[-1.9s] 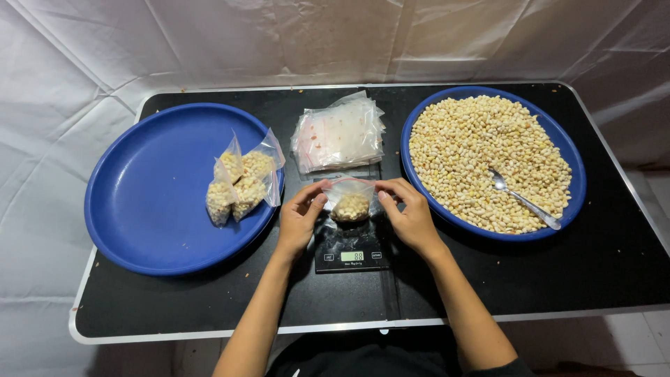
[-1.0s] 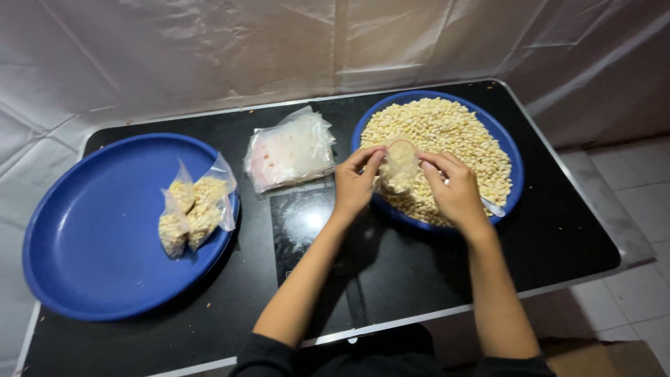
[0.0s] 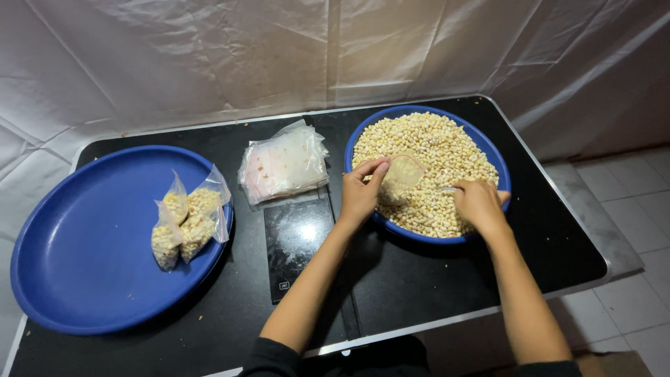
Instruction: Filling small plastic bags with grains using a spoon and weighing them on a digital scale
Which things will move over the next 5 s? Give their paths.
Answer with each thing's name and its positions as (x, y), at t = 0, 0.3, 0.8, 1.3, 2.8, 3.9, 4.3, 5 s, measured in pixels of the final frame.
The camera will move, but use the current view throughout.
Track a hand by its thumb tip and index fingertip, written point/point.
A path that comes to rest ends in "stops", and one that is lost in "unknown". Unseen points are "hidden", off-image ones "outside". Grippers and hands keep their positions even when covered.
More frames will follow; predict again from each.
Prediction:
small zip bag of grains: (400, 179) (402, 177) (404, 177) (400, 180) (299, 228) (299, 226) (299, 227) (301, 231)
metal spoon: (450, 190) (460, 183) (463, 150) (434, 151) (448, 200) stops
left hand: (387, 163)/(387, 155) (388, 160)/(389, 152) (393, 161)/(397, 156) (389, 157)/(391, 151) (272, 218)/(275, 209) (276, 222)/(275, 212) (279, 219)/(281, 214) (285, 224)/(285, 218)
right hand: (458, 190)/(454, 188) (472, 184)/(467, 183) (490, 148)/(473, 150) (460, 160)/(444, 147) (319, 221)/(319, 208) (323, 220)/(324, 214) (319, 217)/(320, 212) (317, 221)/(318, 215)

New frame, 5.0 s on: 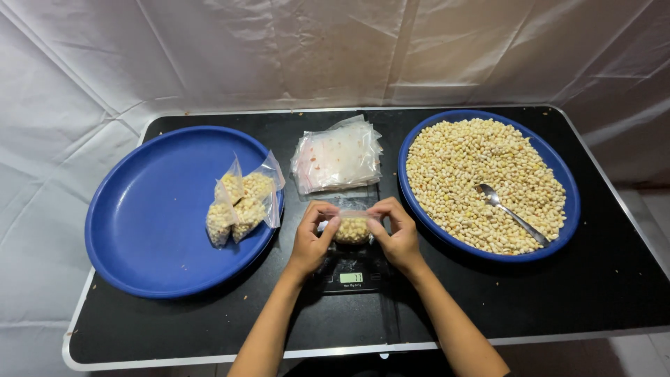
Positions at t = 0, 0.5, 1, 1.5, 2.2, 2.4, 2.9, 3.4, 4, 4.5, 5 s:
small zip bag of grains: (352, 226) (353, 228) (352, 231) (352, 232) (352, 235) (351, 234) (353, 233) (351, 233) (349, 230) (308, 201) (236, 128)
left hand: (337, 217)/(337, 210) (339, 218)/(339, 217) (345, 223)/(344, 220) (346, 223)/(345, 220) (352, 228)/(351, 224) (352, 226)/(351, 223) (345, 226)/(346, 219) (338, 225)/(342, 216) (339, 230)/(314, 208) (334, 210)/(294, 187) (255, 140)/(226, 122)
right hand: (369, 218)/(370, 212) (368, 216)/(369, 217) (362, 222)/(362, 219) (361, 223)/(361, 220) (355, 228)/(357, 226) (356, 226)/(357, 225) (367, 225)/(365, 220) (369, 227)/(372, 220) (364, 216)/(366, 216) (320, 228)/(328, 189) (377, 205)/(380, 185)

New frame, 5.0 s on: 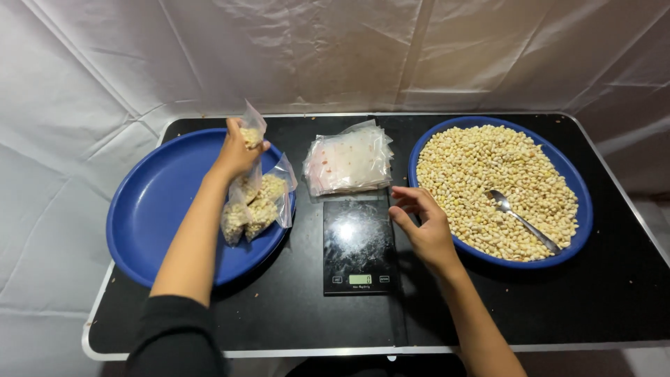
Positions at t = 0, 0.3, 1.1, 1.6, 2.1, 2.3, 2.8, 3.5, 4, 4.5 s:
small zip bag of grains: (252, 131) (262, 144) (265, 156) stops
clear zip bag with red specks: hidden hidden hidden (345, 158) (348, 159) (349, 161) (362, 196) (361, 199) (373, 158) (367, 147)
left hand: (271, 144)/(243, 125) (275, 155)/(254, 137) (273, 136)/(263, 125) (326, 184)/(322, 171) (330, 183)/(322, 179) (332, 167)/(329, 167) (355, 181)/(355, 187) (366, 172)/(361, 164) (392, 168)/(388, 160) (367, 156)/(368, 158)
right hand: (390, 208)/(393, 189) (406, 207)/(409, 191) (412, 207)/(411, 201) (417, 208)/(411, 202) (407, 213)/(405, 208) (407, 214)/(404, 209) (383, 218)/(388, 201) (378, 177)/(378, 173) (386, 159)/(390, 163) (391, 156)/(394, 150)

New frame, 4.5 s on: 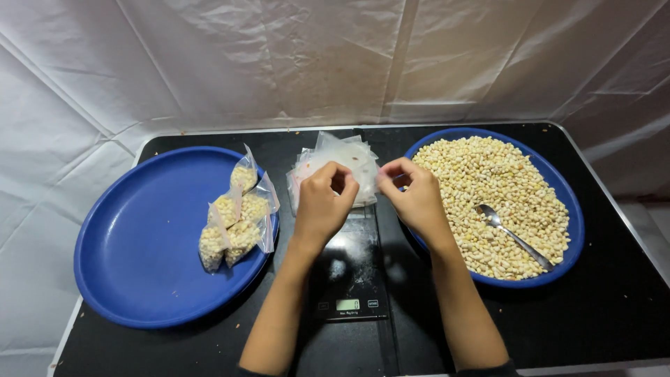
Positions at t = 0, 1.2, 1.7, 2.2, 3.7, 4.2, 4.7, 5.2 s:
clear zip bag with red specks: (351, 168) (366, 184) (369, 188) (366, 182) (344, 225) (340, 233) (361, 181) (364, 181)
left hand: (350, 178)/(351, 180) (380, 192)/(373, 171) (367, 212)/(368, 157) (367, 208)/(358, 155) (361, 214)/(376, 217) (355, 216)/(376, 214) (335, 187)/(339, 177) (333, 173)/(334, 175)
right hand: (377, 176)/(379, 170) (385, 173)/(383, 167) (380, 176)/(387, 161) (382, 173)/(379, 177) (360, 237)/(355, 230) (358, 240)/(357, 233) (382, 190)/(384, 190) (389, 185)/(392, 186)

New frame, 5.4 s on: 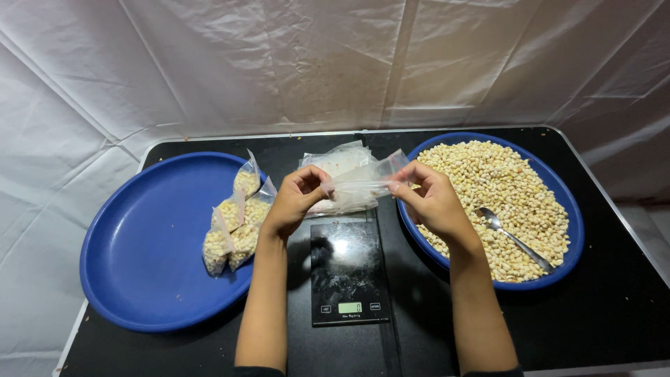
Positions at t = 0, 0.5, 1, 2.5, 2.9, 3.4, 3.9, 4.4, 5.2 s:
metal spoon: (514, 238) (514, 238) (514, 238) (514, 238) (514, 238) (514, 238) (509, 233) (520, 227) (501, 210)
clear zip bag with red specks: (363, 183) (366, 177) (357, 177) (348, 207) (349, 203) (359, 189) (425, 195) (446, 187) (450, 190)
left hand: (335, 185)/(331, 183) (338, 195)/(331, 183) (324, 172)/(320, 170) (329, 170)/(353, 163) (309, 166)/(332, 155) (387, 195)/(363, 166) (455, 203)/(423, 177) (470, 198)/(445, 172) (474, 203)/(448, 169)
right hand: (393, 187)/(395, 186) (392, 178)/(394, 172) (386, 182)/(388, 180) (380, 206)/(386, 170) (357, 243)/(384, 186) (418, 238)/(430, 207) (526, 248)/(526, 241) (543, 250)/(538, 233) (505, 212)/(507, 209)

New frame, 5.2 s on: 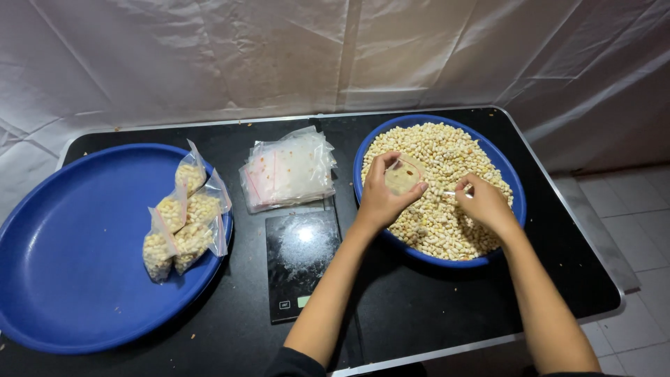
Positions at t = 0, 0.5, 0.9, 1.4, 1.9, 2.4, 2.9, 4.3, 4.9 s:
metal spoon: (451, 193) (486, 166) (449, 164) (492, 242) (448, 224) (458, 198) (472, 166) (445, 183) (449, 158)
clear zip bag with red specks: (402, 176) (423, 177) (432, 172) (411, 168) (410, 173) (413, 174) (415, 176) (407, 174) (409, 179)
left hand: (424, 189)/(399, 155) (442, 193)/(420, 160) (452, 182)/(429, 152) (428, 180)/(408, 153) (430, 188)/(407, 153) (432, 189)/(408, 152) (433, 189)/(412, 153) (424, 187)/(400, 152) (425, 189)/(403, 154)
right hand: (455, 194)/(458, 190) (505, 168)/(502, 168) (465, 172)/(460, 167) (516, 243)/(509, 237) (447, 220)/(451, 221) (469, 199)/(470, 199) (484, 166)/(488, 165) (449, 184)/(451, 180) (459, 156)/(464, 153)

